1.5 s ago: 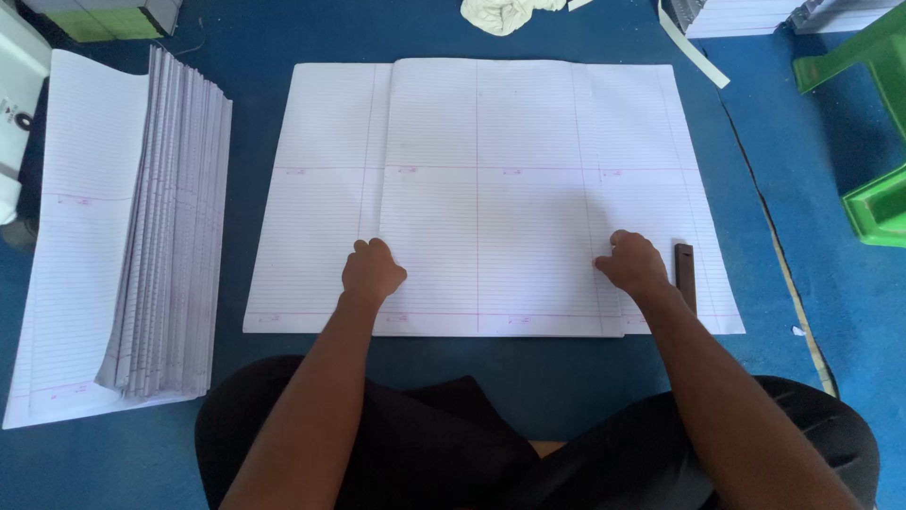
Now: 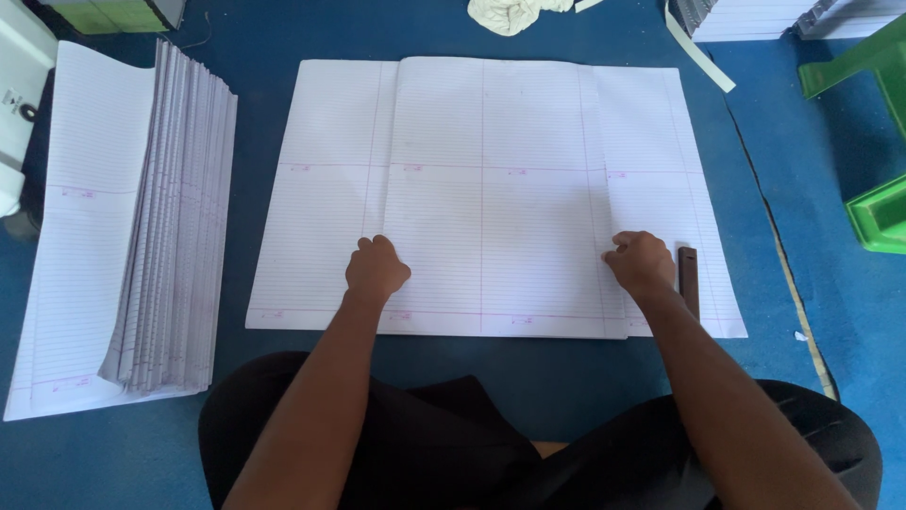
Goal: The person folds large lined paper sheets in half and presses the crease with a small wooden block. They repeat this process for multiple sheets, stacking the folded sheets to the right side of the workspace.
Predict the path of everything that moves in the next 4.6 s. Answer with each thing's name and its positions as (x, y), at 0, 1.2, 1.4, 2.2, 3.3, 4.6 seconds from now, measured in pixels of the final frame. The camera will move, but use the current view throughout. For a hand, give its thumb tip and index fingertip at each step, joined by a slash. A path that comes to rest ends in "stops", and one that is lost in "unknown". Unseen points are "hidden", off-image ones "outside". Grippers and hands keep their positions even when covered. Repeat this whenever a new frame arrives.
large lined paper sheets: (498, 198) (503, 183) (502, 189) (515, 192) (524, 193) (523, 197)
left hand: (400, 271)/(382, 259) (381, 244)/(380, 253) (380, 243)/(379, 250) (407, 243)/(406, 245) (421, 232)/(408, 221) (424, 214)/(408, 192)
right hand: (604, 256)/(619, 242) (614, 236)/(618, 235) (608, 242)/(619, 237) (630, 225)/(632, 226) (633, 231)/(649, 222) (631, 212)/(634, 206)

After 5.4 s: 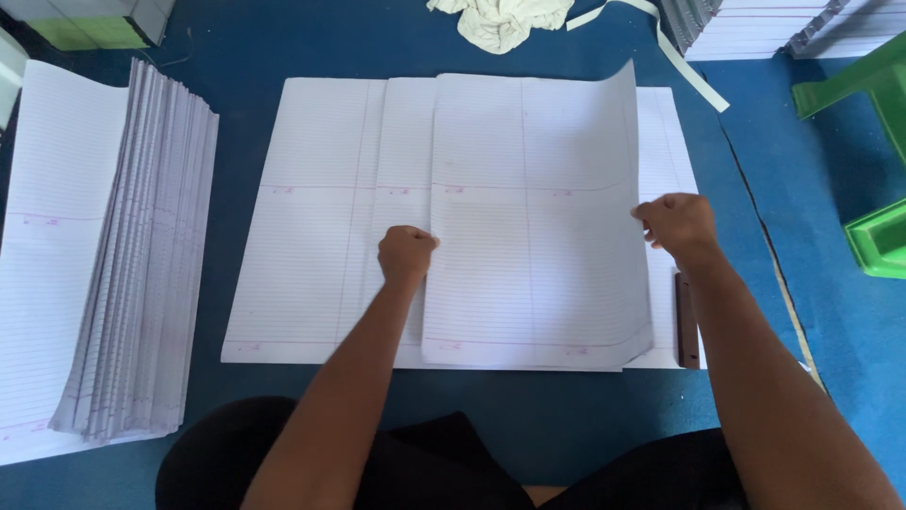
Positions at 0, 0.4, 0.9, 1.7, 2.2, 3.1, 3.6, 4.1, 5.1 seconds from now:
large lined paper sheets: (541, 222) (534, 218) (534, 204) (516, 209) (502, 214) stops
left hand: (437, 240)/(432, 244) (450, 243)/(445, 250) (461, 244)/(457, 248) (473, 233)/(464, 238) (448, 228)/(444, 235) (443, 230)/(434, 222) (438, 231)/(423, 212) stops
right hand: (637, 211)/(642, 223) (578, 212)/(584, 224) (512, 232)/(519, 244) (472, 237)/(486, 250) (536, 225)/(563, 193) (542, 218)/(551, 195) (538, 223)/(550, 196) stops

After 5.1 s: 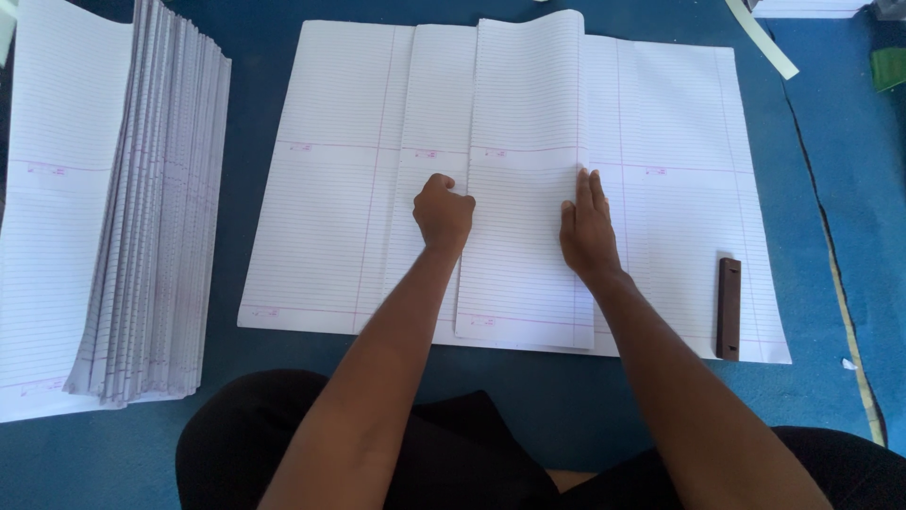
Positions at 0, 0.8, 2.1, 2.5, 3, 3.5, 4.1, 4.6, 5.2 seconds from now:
small dark wooden block: (728, 309) (728, 309) (728, 309) (728, 309) (728, 309) (727, 299) (705, 231) (621, 158) (584, 182)
left hand: (465, 201)/(449, 183) (467, 201)/(450, 185) (502, 218)/(480, 205) (496, 231)/(502, 162) (497, 232)/(506, 168) (497, 232)/(504, 171) (496, 236)/(511, 164) (492, 233)/(516, 167) (495, 232)/(520, 164)
right hand: (571, 201)/(584, 169) (571, 200)/(585, 171) (588, 193)/(601, 173) (673, 236)/(684, 227) (700, 279)/(741, 287) (698, 287)/(713, 284) (678, 262)/(694, 224) (619, 208)/(611, 166) (601, 226)/(565, 209)

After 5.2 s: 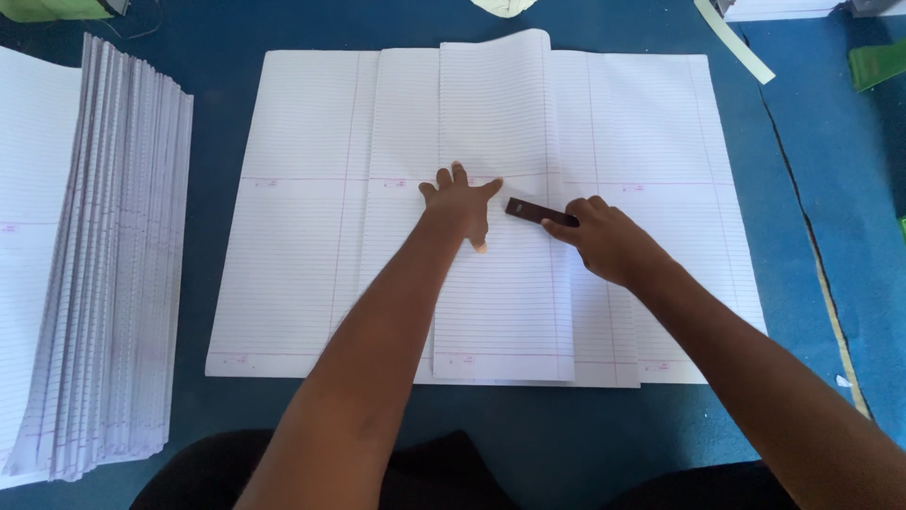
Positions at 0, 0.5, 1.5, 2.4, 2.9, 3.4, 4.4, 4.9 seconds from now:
small dark wooden block: (544, 215) (550, 145) (535, 44) (530, 72) (558, 157) (585, 251) (586, 403) (631, 415)
left hand: (478, 252)/(499, 181) (477, 249)/(498, 180) (475, 243)/(494, 177) (474, 239)/(495, 175) (477, 227)/(482, 185) (478, 232)/(472, 197) (480, 245)/(470, 214) (475, 241)/(470, 216)
right hand: (584, 240)/(546, 224) (585, 184)/(559, 169) (571, 101)/(551, 81) (580, 117)/(558, 97) (597, 186)/(568, 161) (608, 261)/(573, 232) (614, 363)/(581, 342) (641, 364)/(595, 329)

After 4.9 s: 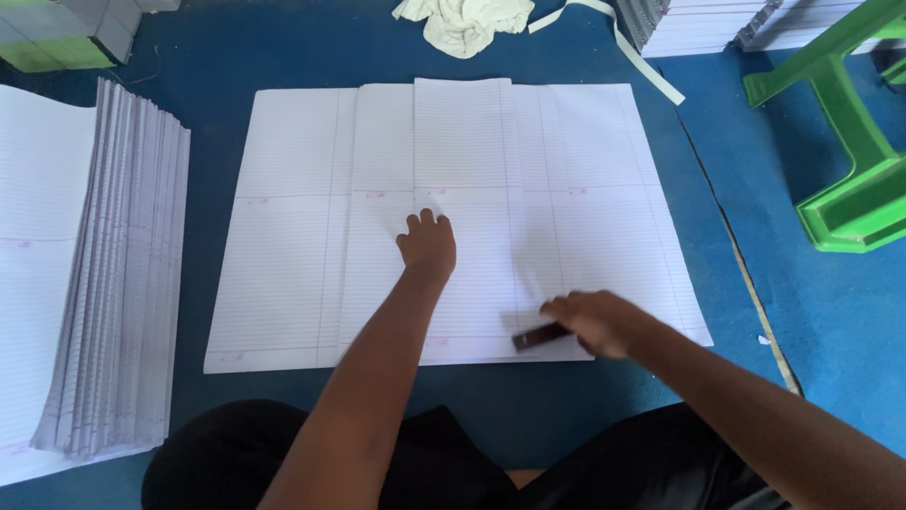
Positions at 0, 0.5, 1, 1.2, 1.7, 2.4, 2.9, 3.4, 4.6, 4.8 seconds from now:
large lined paper sheets: (469, 215) (470, 217) (470, 217) (470, 217) (472, 214) (562, 203) (680, 193) (745, 218) (755, 219) (755, 219)
small dark wooden block: (546, 334) (617, 275) (610, 279) (623, 281) (663, 287) stops
left hand: (441, 248)/(436, 228) (449, 251)/(438, 226) (424, 250)/(409, 231) (418, 254)/(403, 239) (427, 249)/(409, 238) (441, 257)/(422, 243) (442, 255)/(424, 243) (445, 254)/(425, 238) (453, 281)/(439, 247) (452, 282)/(437, 249)
right hand: (583, 336)/(544, 312) (641, 295)/(637, 272) (628, 290)/(629, 278) (574, 264)/(579, 244) (525, 257)/(545, 247) (624, 210)/(626, 200) (747, 216)/(745, 206) (807, 244)/(812, 239) (721, 190)/(729, 180) (667, 186)/(674, 184)

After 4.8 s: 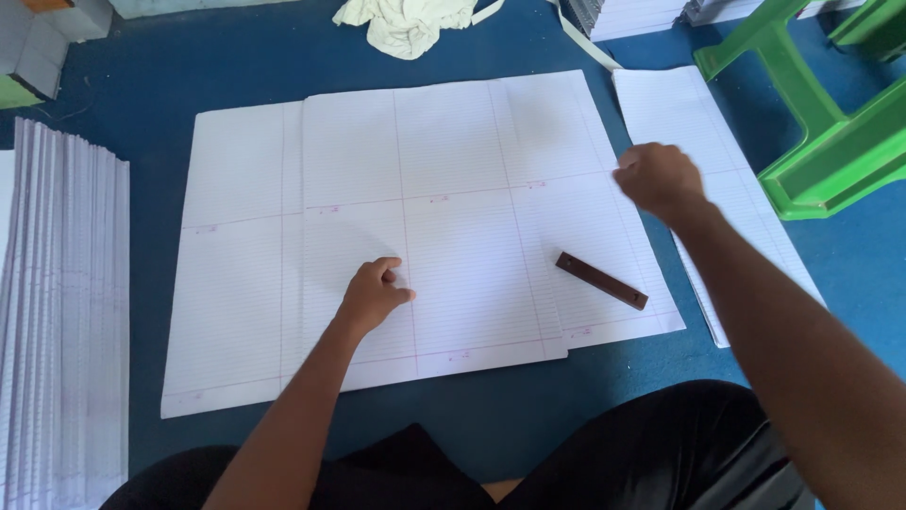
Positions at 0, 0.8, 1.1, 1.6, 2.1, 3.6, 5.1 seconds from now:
left hand: (413, 296)/(396, 262) (310, 292)/(309, 300) (315, 287)/(313, 294) (325, 286)/(319, 302) (329, 285)/(315, 295) (500, 330)/(497, 321) (312, 271)/(300, 289)
right hand: (619, 174)/(627, 171) (535, 249)/(542, 248) (536, 250)/(542, 253) (535, 249)/(543, 247) (537, 248)/(542, 247) (524, 228)/(535, 238) (532, 241)/(535, 250)

